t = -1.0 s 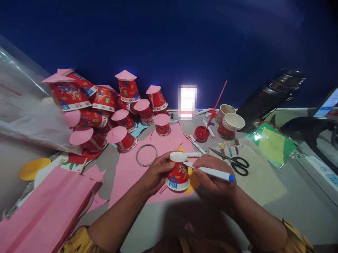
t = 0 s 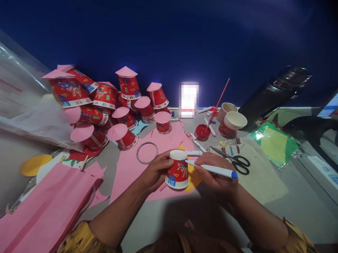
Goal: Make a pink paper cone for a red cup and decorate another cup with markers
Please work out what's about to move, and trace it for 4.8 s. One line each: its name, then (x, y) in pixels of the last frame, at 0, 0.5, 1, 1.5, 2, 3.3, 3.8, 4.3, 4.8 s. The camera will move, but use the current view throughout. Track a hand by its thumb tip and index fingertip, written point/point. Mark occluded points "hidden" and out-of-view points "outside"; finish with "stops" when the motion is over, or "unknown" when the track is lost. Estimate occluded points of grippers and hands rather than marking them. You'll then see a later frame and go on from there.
white marker with blue end: (212, 169) (209, 171) (210, 175) (206, 179) (209, 176) (211, 177) (208, 178) (212, 176) (216, 174)
right hand: (197, 164)/(193, 168) (195, 167)/(192, 172) (195, 170)/(191, 175) (190, 174)/(186, 178) (195, 170)/(192, 177) (193, 173)/(190, 175) (192, 173)/(189, 177) (195, 170)/(192, 175) (199, 168)/(196, 173)

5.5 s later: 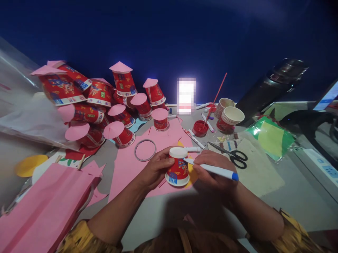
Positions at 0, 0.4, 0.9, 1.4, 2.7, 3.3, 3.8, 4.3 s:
red printed paper cup: (178, 167) (177, 167) (177, 167) (177, 163) (189, 153) (179, 157) stops
white marker with blue end: (211, 169) (209, 168) (207, 169) (220, 157) (222, 146) (225, 155) (212, 168) (211, 168)
left hand: (177, 161)/(184, 149) (177, 161)/(184, 150) (177, 160)/(184, 150) (173, 155)/(179, 145) (175, 173)/(171, 134) (179, 173)/(178, 140) (180, 171)/(176, 140) (182, 171)/(177, 140)
right hand: (194, 164)/(191, 169) (194, 163)/(191, 170) (193, 164)/(191, 172) (204, 154)/(199, 152) (207, 146)/(209, 140) (205, 153)/(201, 150) (197, 164)/(193, 168) (196, 163)/(193, 168)

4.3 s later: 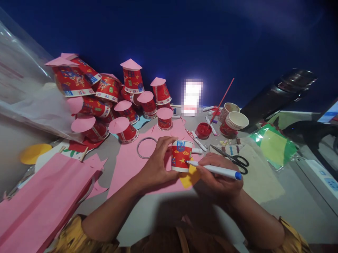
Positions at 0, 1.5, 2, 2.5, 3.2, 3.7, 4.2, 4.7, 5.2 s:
white marker with blue end: (214, 169) (211, 172) (210, 172) (213, 168) (219, 165) (215, 167) (216, 167) (221, 166) (220, 167)
right hand: (199, 164)/(197, 169) (197, 166)/(195, 174) (197, 167)/(195, 174) (199, 164)/(196, 170) (204, 161)/(201, 167) (201, 163)/(199, 169) (203, 162)/(200, 168) (207, 160)/(203, 168) (206, 161)/(204, 169)

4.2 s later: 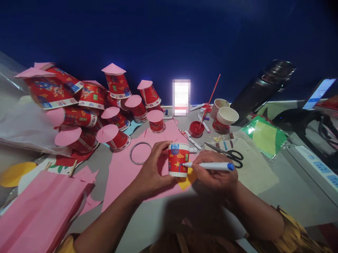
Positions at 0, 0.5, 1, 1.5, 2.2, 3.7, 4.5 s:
white marker with blue end: (209, 166) (213, 164) (212, 166) (212, 169) stops

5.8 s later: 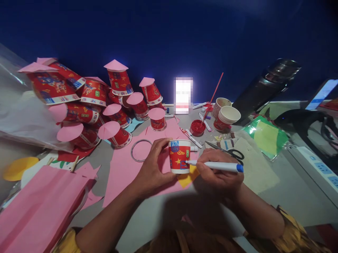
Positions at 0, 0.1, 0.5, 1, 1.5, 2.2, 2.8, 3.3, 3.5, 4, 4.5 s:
white marker with blue end: (215, 165) (214, 165) (211, 166) (216, 163) (213, 163) (212, 163) (211, 164) (209, 166) (208, 168) (213, 163) (210, 165)
right hand: (200, 160)/(197, 169) (199, 160)/(197, 168) (198, 163)/(196, 170) (200, 160)/(198, 167) (198, 161)/(197, 167) (198, 162)/(197, 168) (197, 161)/(196, 167) (194, 163)/(192, 169) (193, 164)/(192, 170) (199, 159)/(198, 167) (196, 161)/(195, 168)

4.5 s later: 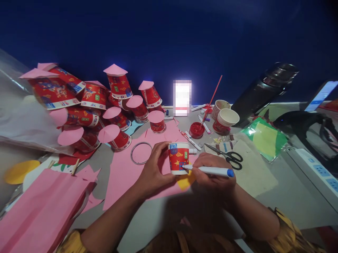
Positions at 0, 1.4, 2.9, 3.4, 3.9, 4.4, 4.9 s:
white marker with blue end: (208, 170) (210, 160) (208, 167) (211, 165) stops
left hand: (180, 172)/(172, 145) (174, 169)/(167, 141) (173, 171)/(170, 142) (174, 172)/(171, 143) (177, 172)/(170, 144) stops
right hand: (194, 165)/(193, 173) (195, 159)/(195, 160) (192, 162)/(191, 166) (195, 161)/(195, 165) stops

